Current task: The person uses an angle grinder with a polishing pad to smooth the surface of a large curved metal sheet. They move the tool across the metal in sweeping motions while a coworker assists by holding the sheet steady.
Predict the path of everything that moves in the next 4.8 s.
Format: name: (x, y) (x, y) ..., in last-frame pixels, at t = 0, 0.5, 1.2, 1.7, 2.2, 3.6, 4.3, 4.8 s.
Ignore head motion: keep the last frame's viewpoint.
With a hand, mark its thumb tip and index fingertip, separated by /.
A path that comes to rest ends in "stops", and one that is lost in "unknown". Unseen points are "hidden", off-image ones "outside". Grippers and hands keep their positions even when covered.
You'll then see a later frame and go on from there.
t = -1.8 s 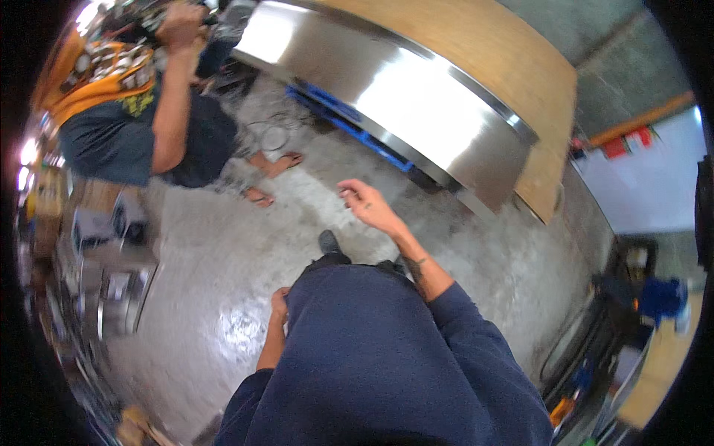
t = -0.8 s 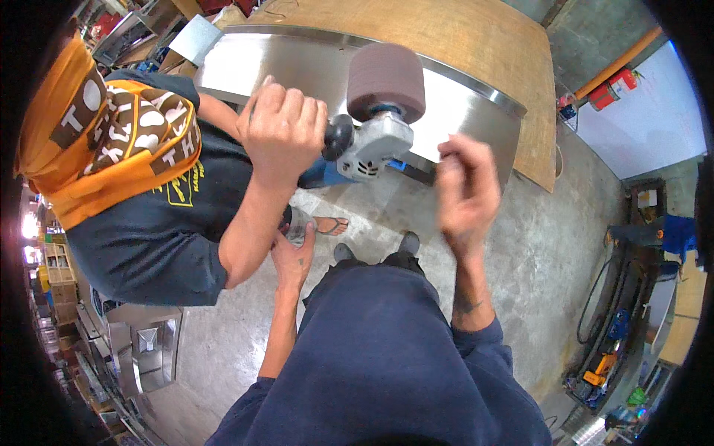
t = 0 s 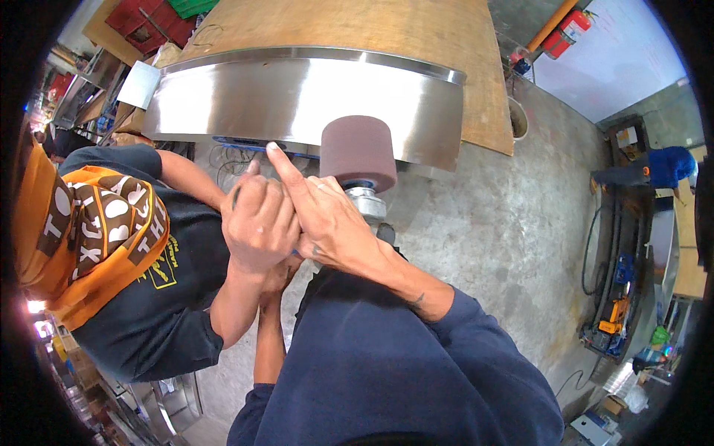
blue angle grinder with polishing drum: (359, 203) (293, 234) (309, 271) (365, 258) (375, 263) (428, 178) (429, 170) (430, 121)
left hand: (288, 183)/(280, 184) (284, 230)/(311, 242) (314, 284)/(313, 248) (340, 286)/(355, 245) (338, 279)/(343, 242) (384, 203)/(384, 181) (386, 200)/(387, 181) (386, 164)/(389, 147)
right hand: (299, 228)/(278, 151) (324, 273)/(298, 210) (304, 284)/(329, 290) (373, 268)/(389, 280) (387, 271)/(403, 283) (449, 162)/(464, 169) (447, 142)/(459, 149) (447, 102)/(458, 111)

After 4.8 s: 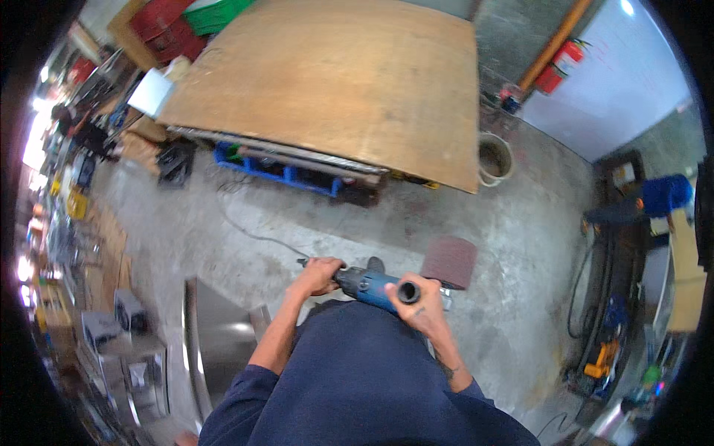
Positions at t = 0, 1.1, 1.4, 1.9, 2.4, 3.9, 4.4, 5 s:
blue angle grinder with polishing drum: (371, 288) (314, 145) (307, 149) (305, 153) (306, 155) (315, 153) stops
left hand: (335, 288)/(343, 268) (280, 178)/(278, 174) (277, 178)/(275, 175) (276, 181)/(274, 179) (278, 185)/(277, 181) (275, 148)/(274, 153) (278, 143)/(281, 153) (267, 83)/(286, 93)
right hand: (388, 286)/(401, 294) (323, 97)/(334, 105) (314, 99)/(323, 105) (314, 104)/(322, 111) (313, 106)/(323, 113) (334, 121)/(338, 130) (334, 113)/(338, 121) (333, 114)/(338, 121)

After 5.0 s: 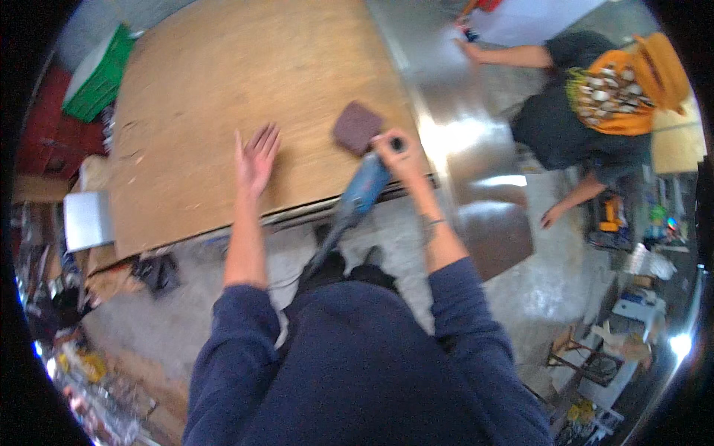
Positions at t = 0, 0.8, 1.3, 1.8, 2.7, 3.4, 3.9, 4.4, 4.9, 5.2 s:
blue angle grinder with polishing drum: (366, 186) (346, 166) (342, 168) (300, 135) (292, 116) stops
large plywood board: (257, 95) (257, 95) (257, 95) (257, 95) (269, 104) (261, 93) (280, 71) (286, 70) (259, 109) (257, 107)
left hand: (242, 136)/(272, 134) (322, 225)/(314, 223) (325, 225)/(316, 219) (264, 182)/(258, 177) (261, 195)/(258, 202) (260, 187)/(266, 195) (256, 183)/(262, 188) (252, 184)/(258, 185) (274, 191)/(277, 194) (278, 190)/(283, 193)
right hand: (372, 138)/(379, 144) (351, 116)/(359, 123) (348, 122)/(354, 126) (331, 85)/(336, 93) (392, 161)/(399, 157) (397, 151)/(393, 159) (393, 151)/(387, 150) (387, 145)/(384, 147) (405, 154)/(400, 159) (408, 155)/(406, 159)

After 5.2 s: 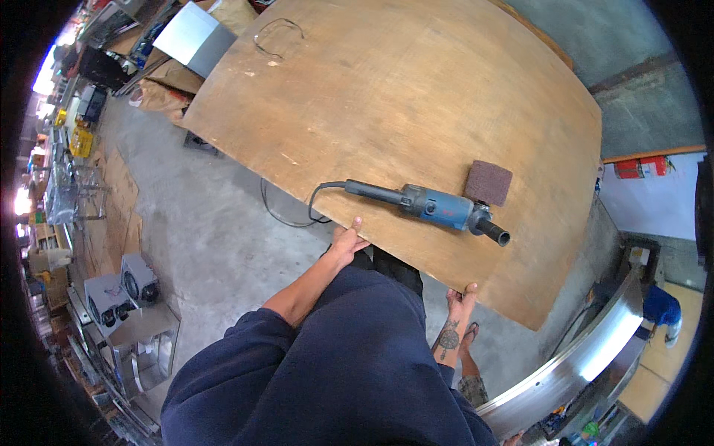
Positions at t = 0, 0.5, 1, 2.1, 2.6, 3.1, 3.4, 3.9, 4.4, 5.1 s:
blue angle grinder with polishing drum: (438, 207) (438, 207) (442, 229) (522, 336) (513, 354) (514, 391) (507, 391) stops
large plywood board: (407, 117) (575, 329) stops
left hand: (360, 216)/(362, 217) (375, 235)/(369, 226) (370, 224)/(387, 199) (470, 336)/(483, 315) (468, 345)/(477, 327) (492, 399)/(500, 387) (462, 414)/(468, 404) (442, 416)/(445, 407) (442, 412)/(444, 403) (447, 406)/(446, 400)
right hand: (475, 281)/(470, 279) (469, 273)/(490, 271) (499, 200)/(494, 214) (559, 323)/(560, 332) (541, 351)/(545, 355) (524, 372)/(529, 372) (522, 376)/(524, 378) stops

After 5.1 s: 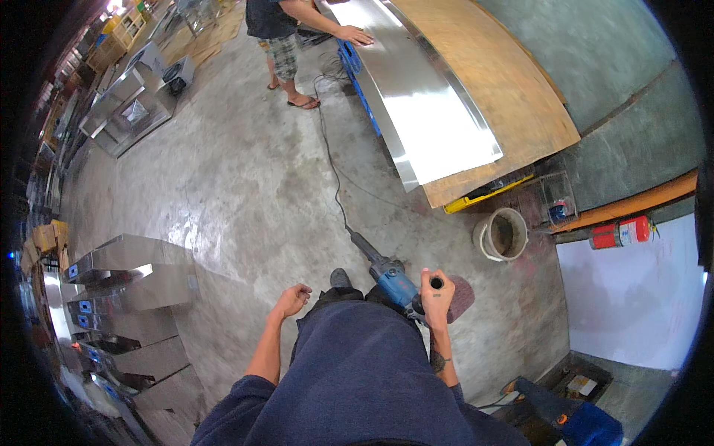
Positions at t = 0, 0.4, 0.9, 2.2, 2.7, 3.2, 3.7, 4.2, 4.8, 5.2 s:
blue angle grinder with polishing drum: (395, 282) (389, 281) (384, 280) (380, 279) (375, 273) (355, 238) (331, 164) (333, 116) (318, 91) (305, 94)
left hand: (304, 295)/(308, 291) (304, 295)/(308, 292) (306, 301)/(311, 296) (298, 313)/(303, 309) (290, 306)/(295, 303) (269, 281)/(275, 279) (252, 239)/(258, 238) (247, 187)/(252, 190) (295, 96)/(302, 95) (285, 110)/(308, 94)
right hand: (425, 269)/(426, 282) (422, 264)/(423, 280) (417, 262)/(418, 277) (409, 265)/(413, 276) (399, 259)/(403, 269) (378, 223)/(382, 235) (349, 151)/(352, 162) (348, 111)/(349, 122) (333, 87)/(332, 98) (323, 67)/(322, 78)

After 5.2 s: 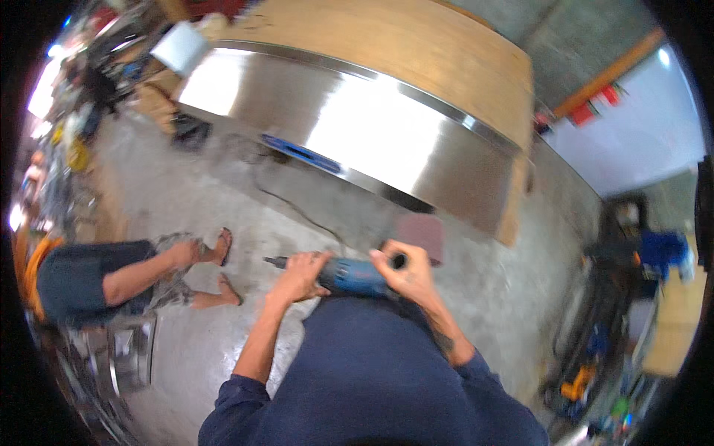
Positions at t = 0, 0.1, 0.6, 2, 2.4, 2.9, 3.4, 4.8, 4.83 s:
blue angle grinder with polishing drum: (355, 277) (358, 272) (370, 207) (134, 137) (167, 110) (180, 78) (163, 83) (141, 127) (142, 127)
left hand: (327, 290)/(330, 254) (316, 283)/(318, 251) (321, 254)/(322, 244) (114, 195)/(121, 181) (165, 152)/(170, 148) (171, 110)/(186, 98) (152, 107)/(166, 97) (135, 150)/(148, 131) (136, 149)/(149, 130)
right hand: (374, 253)/(383, 263) (379, 246)/(388, 256) (384, 156)/(397, 171) (132, 95)/(139, 98) (157, 72)/(163, 74) (180, 47)/(178, 51) (165, 61)/(162, 65) (142, 106)/(140, 114) (142, 105)/(141, 113)

